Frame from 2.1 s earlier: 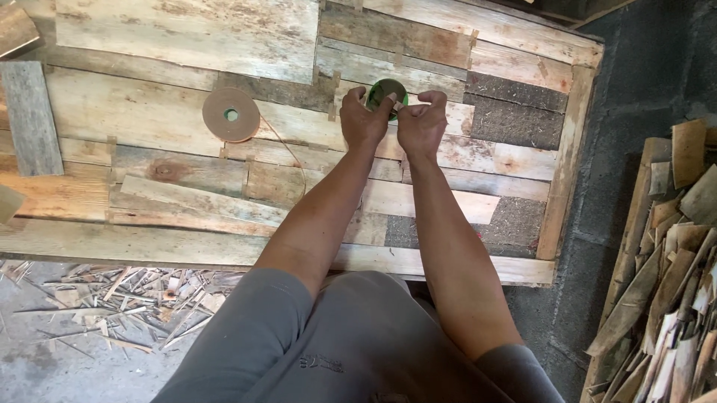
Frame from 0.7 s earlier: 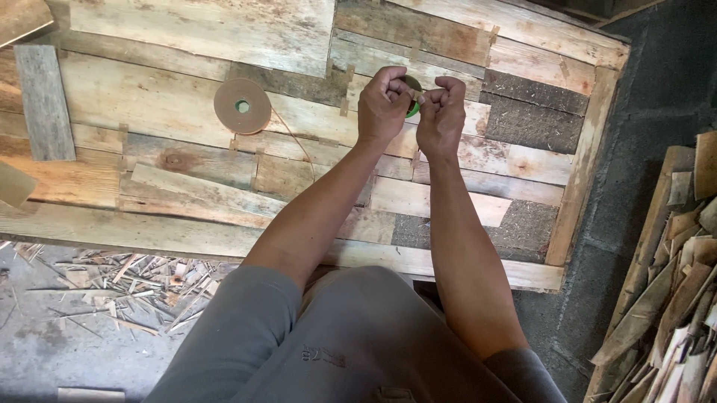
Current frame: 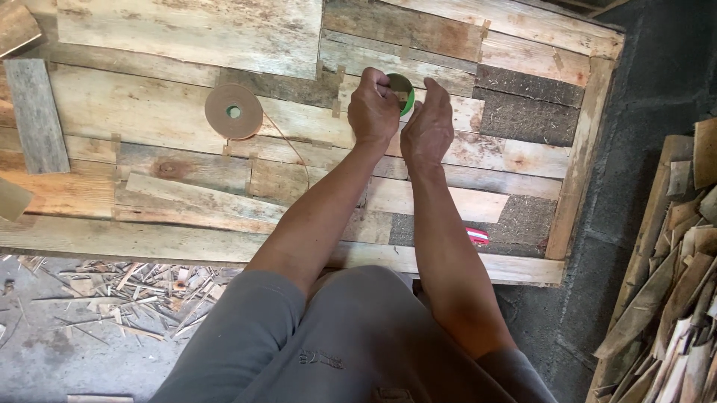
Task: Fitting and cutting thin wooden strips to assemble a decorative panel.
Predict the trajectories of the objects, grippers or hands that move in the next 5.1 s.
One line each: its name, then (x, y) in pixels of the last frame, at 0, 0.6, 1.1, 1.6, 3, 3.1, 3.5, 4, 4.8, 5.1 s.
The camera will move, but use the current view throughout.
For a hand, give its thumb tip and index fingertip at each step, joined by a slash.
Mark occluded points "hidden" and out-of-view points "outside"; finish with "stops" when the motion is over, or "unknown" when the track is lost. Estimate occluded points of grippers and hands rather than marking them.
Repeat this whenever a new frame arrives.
small piece of brown paper tape: (401, 96) (392, 96) (390, 137) (423, 184) (404, 179) (405, 179) (405, 177) (405, 178) stops
left hand: (390, 91)/(385, 82) (385, 92)/(377, 83) (386, 141)/(384, 137) (382, 212)/(386, 207) (396, 219)/(404, 194) (396, 218)/(404, 194) (398, 219)/(406, 196) (398, 220)/(406, 197) (398, 229)/(406, 198) (403, 225)/(408, 193)
right hand: (419, 106)/(428, 82) (405, 140)/(405, 94) (396, 141)/(396, 140) (433, 186)/(432, 186) (405, 178)/(410, 177) (406, 178)/(416, 176) (408, 174)/(422, 175) (406, 176)/(424, 178) (406, 189)/(424, 176) (408, 180)/(424, 177)

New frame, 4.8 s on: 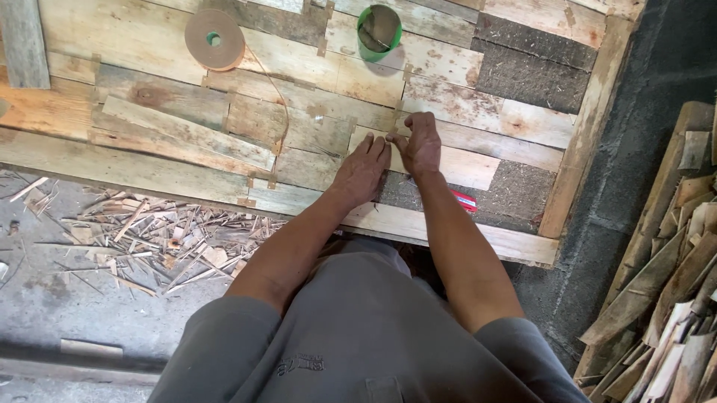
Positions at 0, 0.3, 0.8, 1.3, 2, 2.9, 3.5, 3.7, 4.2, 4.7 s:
small piece of brown paper tape: hidden hidden hidden hidden hidden hidden hidden hidden (317, 125) (324, 99)
left hand: (376, 178)/(386, 143) (382, 174)/(388, 138) (383, 169)/(386, 136) (386, 176)/(387, 135) (385, 177)/(387, 135) (394, 173)/(383, 132) (313, 178)/(309, 164) (277, 176)/(269, 164) (273, 146)/(270, 133) (315, 91)/(316, 89)
right hand: (389, 136)/(408, 121) (392, 127)/(410, 124) (390, 124)/(409, 121) (391, 123)/(409, 124) (389, 123)/(409, 120) (403, 133)/(411, 124) (353, 139)/(350, 129) (317, 138)/(307, 126) (317, 123)/(321, 122) (332, 99)/(337, 98)

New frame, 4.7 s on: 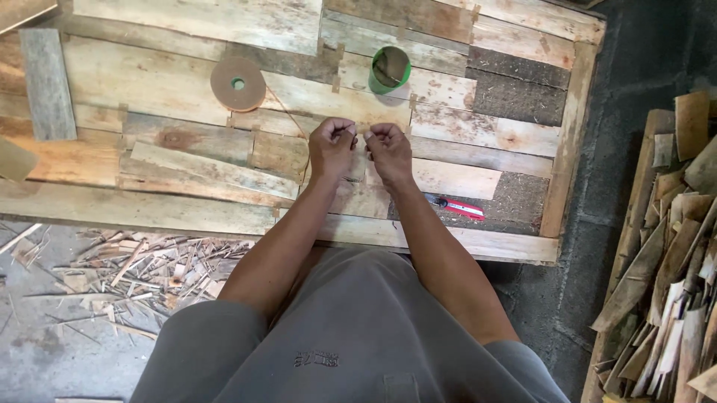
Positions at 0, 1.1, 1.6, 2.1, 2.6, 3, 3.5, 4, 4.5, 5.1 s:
small piece of brown paper tape: (361, 133) (396, 65) (408, 74) (407, 69) (397, 66) (386, 61) (411, 121) (513, 182) (519, 171) (509, 165)
left hand: (354, 127)/(354, 126) (401, 67)/(372, 56) (397, 65)/(368, 58) (400, 63)/(395, 68) (389, 62)/(386, 66) (378, 63)/(379, 66) (403, 119)/(401, 118) (476, 182)/(475, 170) (493, 187)/(496, 160) (492, 187)/(496, 162)
right hand: (367, 133)/(371, 132) (410, 70)/(424, 61) (421, 80)/(436, 73) (412, 73)/(428, 61) (417, 92)/(411, 54) (408, 105)/(413, 58) (418, 121)/(414, 122) (517, 174)/(516, 174) (521, 165)/(521, 163) (509, 159)/(510, 160)

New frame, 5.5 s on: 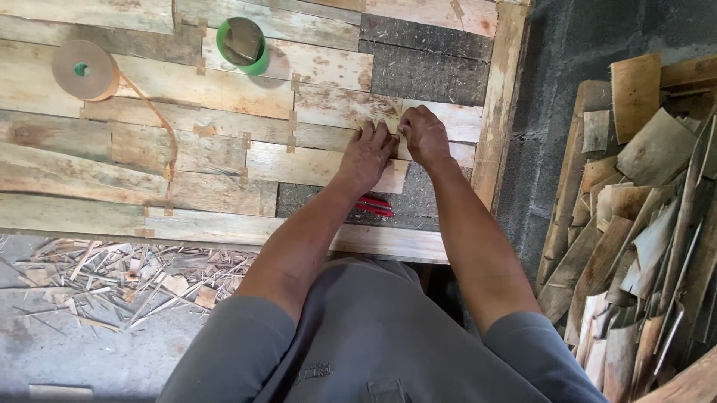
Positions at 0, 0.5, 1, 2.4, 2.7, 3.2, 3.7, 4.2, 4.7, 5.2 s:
right hand: (402, 126)/(406, 127) (401, 122)/(412, 120) (397, 124)/(416, 122) (402, 135)/(417, 121) (468, 137)/(466, 127) (459, 165)/(472, 134) (461, 154)/(473, 134) (461, 132)/(478, 107) stops

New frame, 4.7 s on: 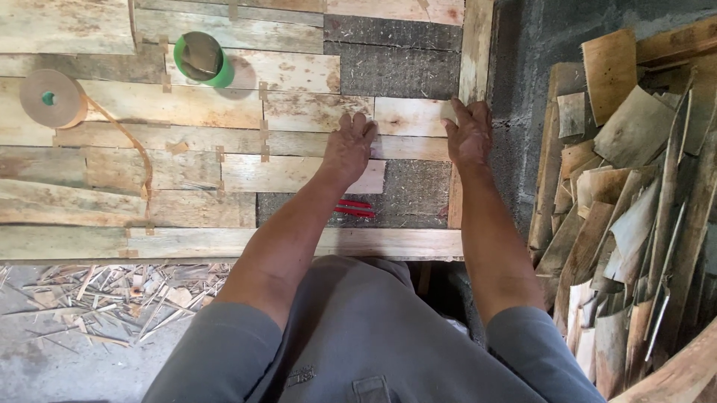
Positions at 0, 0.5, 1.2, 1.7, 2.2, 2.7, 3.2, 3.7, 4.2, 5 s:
small piece of brown paper tape: hidden hidden hidden hidden hidden hidden (148, 150) (133, 142) (115, 133) (137, 70)
left hand: (371, 153)/(370, 123) (366, 148)/(372, 123) (362, 144)/(372, 123) (356, 140)/(366, 115) (272, 218)/(270, 218) (155, 241)/(170, 250) (51, 261)/(81, 260) (85, 194)/(105, 201) (115, 130)/(122, 136) (125, 65)/(127, 66)
right hand: (443, 124)/(453, 99) (445, 123)/(455, 99) (462, 125)/(463, 98) (475, 134)/(487, 113) (438, 168)/(443, 157) (199, 156)/(195, 150) (153, 153)/(143, 144) (138, 151)/(133, 145) (130, 148)/(114, 139) (142, 71)/(146, 67)

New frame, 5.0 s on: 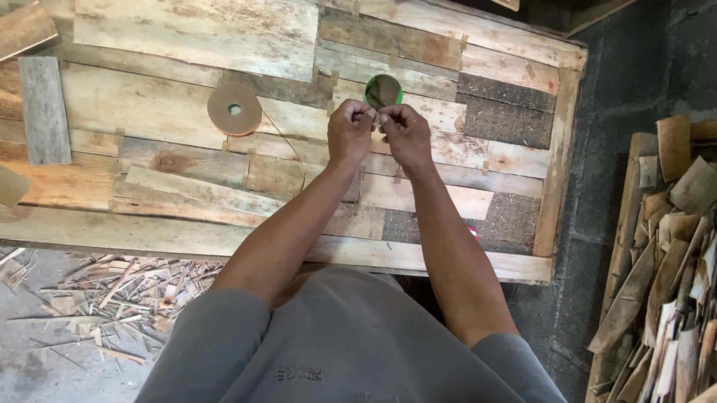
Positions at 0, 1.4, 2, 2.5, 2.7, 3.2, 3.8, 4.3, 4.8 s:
small piece of brown paper tape: (376, 116) (396, 102) (398, 97) (398, 94) (395, 91) (388, 89) (393, 98) (458, 156) (548, 208)
left hand: (372, 111)/(370, 112) (388, 92)/(358, 90) (388, 88)/(380, 69) (387, 89)/(382, 67) (389, 84)/(377, 68) (380, 85)/(367, 68) (383, 96)/(369, 83) (452, 154)/(439, 138) (512, 214)/(515, 199)
right hand: (380, 118)/(381, 115) (406, 105)/(424, 96) (403, 98)/(418, 85) (406, 98)/(420, 83) (420, 99)/(431, 82) (404, 127)/(392, 87) (407, 109)/(412, 93) (463, 157)/(463, 158) (559, 206)/(558, 205)

